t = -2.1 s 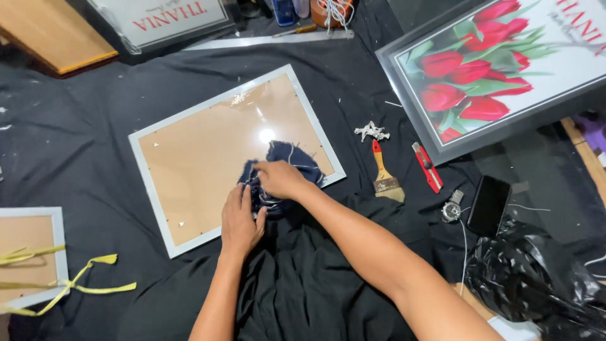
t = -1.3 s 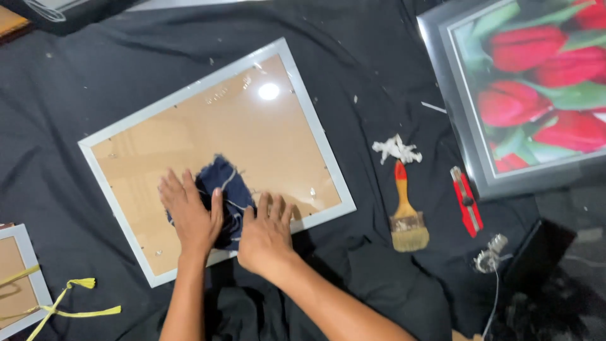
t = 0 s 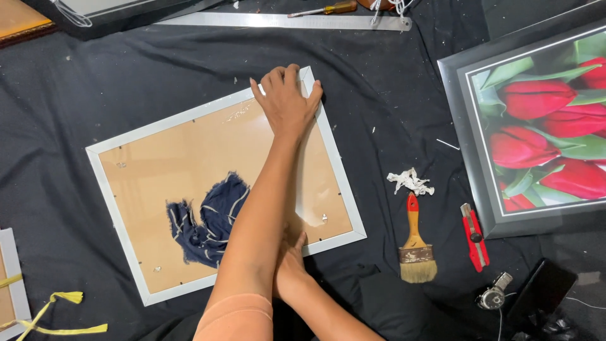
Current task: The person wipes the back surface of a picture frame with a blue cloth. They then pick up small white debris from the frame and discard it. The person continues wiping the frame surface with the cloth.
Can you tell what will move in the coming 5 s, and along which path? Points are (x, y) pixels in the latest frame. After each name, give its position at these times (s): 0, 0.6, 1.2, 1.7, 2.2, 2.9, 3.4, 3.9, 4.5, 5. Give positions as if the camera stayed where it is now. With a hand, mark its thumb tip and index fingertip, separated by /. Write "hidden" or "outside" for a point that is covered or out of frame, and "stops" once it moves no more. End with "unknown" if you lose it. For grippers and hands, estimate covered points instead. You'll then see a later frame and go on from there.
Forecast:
blue checked cloth: (208, 223) (208, 223) (232, 225) (249, 239) (253, 231) (273, 249) (330, 223) (262, 228) (222, 265) (204, 239)
left hand: (316, 82)/(298, 72) (307, 90)/(275, 69) (277, 244)/(249, 216) (236, 261)/(201, 244) (202, 259)/(189, 256) (273, 275)/(257, 273) (349, 230)/(330, 199) (269, 240)/(247, 205) (247, 256)/(210, 235) (220, 216)/(172, 213)
right hand: (260, 263)/(263, 230) (263, 255)/(263, 239) (272, 240)/(280, 218) (274, 241)/(269, 222) (292, 238)/(301, 216) (288, 248)/(298, 234) (271, 234)/(281, 213) (267, 228)/(279, 205) (233, 284)/(244, 252) (283, 243)/(295, 214)

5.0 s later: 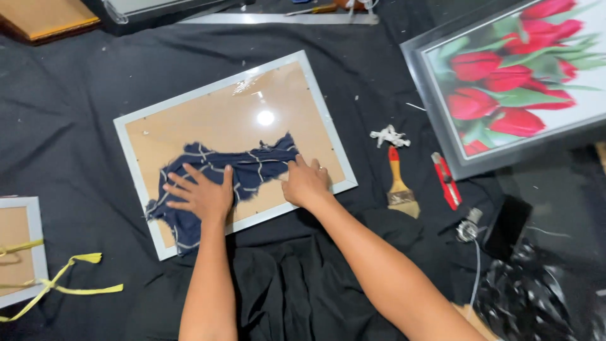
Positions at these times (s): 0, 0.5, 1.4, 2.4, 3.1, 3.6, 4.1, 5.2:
blue checked cloth: (216, 182) (200, 137) (203, 193) (298, 89) (306, 182) stops
left hand: (228, 168)/(186, 167) (222, 119)/(197, 100) (235, 211)/(199, 195) (333, 85)/(314, 60) (287, 164)/(292, 141) (326, 89)/(315, 71) (329, 88)/(312, 76) (252, 161)/(231, 140)
right hand: (283, 184)/(292, 164) (272, 175)/(284, 159) (293, 179)/(294, 163) (296, 124)/(302, 102) (297, 128)/(299, 114) (301, 120)/(302, 109) (297, 123)/(296, 114) (294, 138)/(293, 134)

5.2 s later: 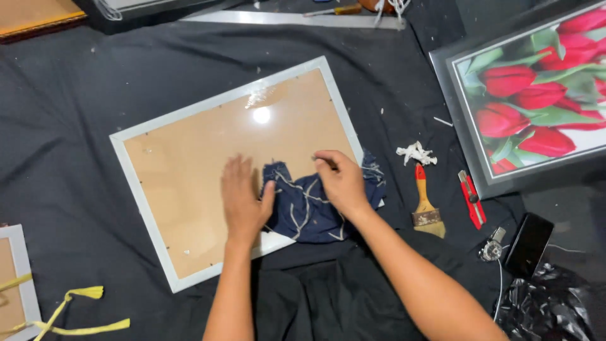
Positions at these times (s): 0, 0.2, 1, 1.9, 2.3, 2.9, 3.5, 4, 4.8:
left hand: (271, 184)/(249, 162) (270, 183)/(248, 165) (263, 176)/(246, 160) stops
right hand: (319, 161)/(317, 155) (329, 98)/(323, 104) outside outside outside (336, 75)/(340, 60) (330, 82)/(330, 85) (331, 87)/(331, 89) (329, 93)/(337, 90)

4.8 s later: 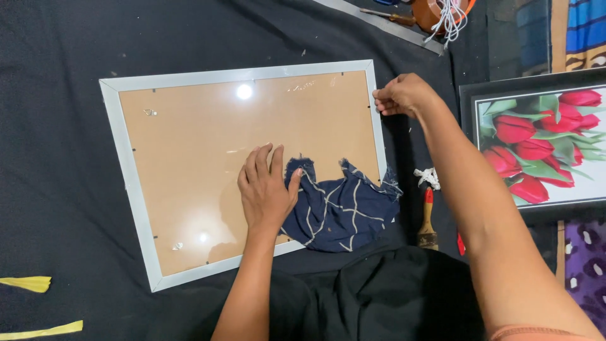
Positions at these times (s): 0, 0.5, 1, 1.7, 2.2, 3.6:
blue checked cloth: (339, 207) (339, 207) (339, 207) (339, 207) (326, 218) (342, 161)
left hand: (300, 169)/(281, 149) (302, 171)/(281, 151) (302, 172)/(281, 151) (302, 172)/(278, 151) (339, 239)/(331, 204) (397, 141)/(361, 104)
right hand: (374, 94)/(381, 94) (373, 106)/(385, 107) (381, 125)/(377, 103) (357, 228)/(344, 220) (363, 207)/(353, 198) (362, 182)/(355, 179)

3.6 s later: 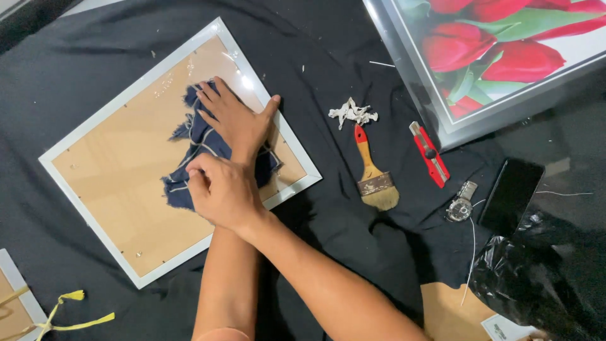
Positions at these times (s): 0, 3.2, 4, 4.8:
left hand: (280, 95)/(214, 78) outside (148, 155)/(184, 133) (128, 234)/(172, 204)
right hand: (192, 172)/(188, 170) (203, 163)/(204, 158) (207, 152)/(203, 133) (177, 218)/(172, 203)

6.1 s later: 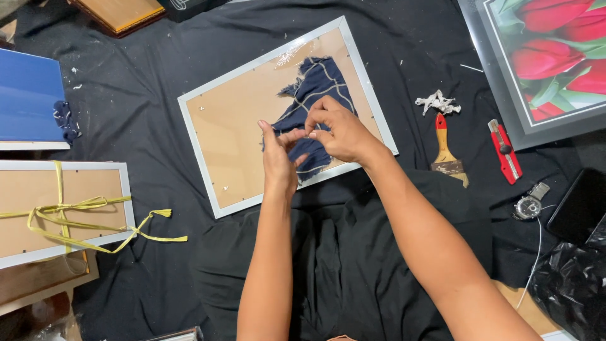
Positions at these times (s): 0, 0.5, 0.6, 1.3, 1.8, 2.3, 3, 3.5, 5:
left hand: (259, 124)/(307, 130) (309, 130)/(302, 115) (310, 125)/(305, 116) (375, 80)/(368, 81) (383, 77)/(370, 84) (374, 80)/(358, 88) (368, 83)/(353, 93) stops
right hand: (310, 132)/(309, 134) (311, 116)/(310, 115) (311, 115)/(311, 114) (320, 167)/(319, 148) (319, 161)/(317, 146) (318, 169)/(316, 155) (319, 168)/(316, 155) (318, 169)/(315, 155) (319, 174)/(315, 157)

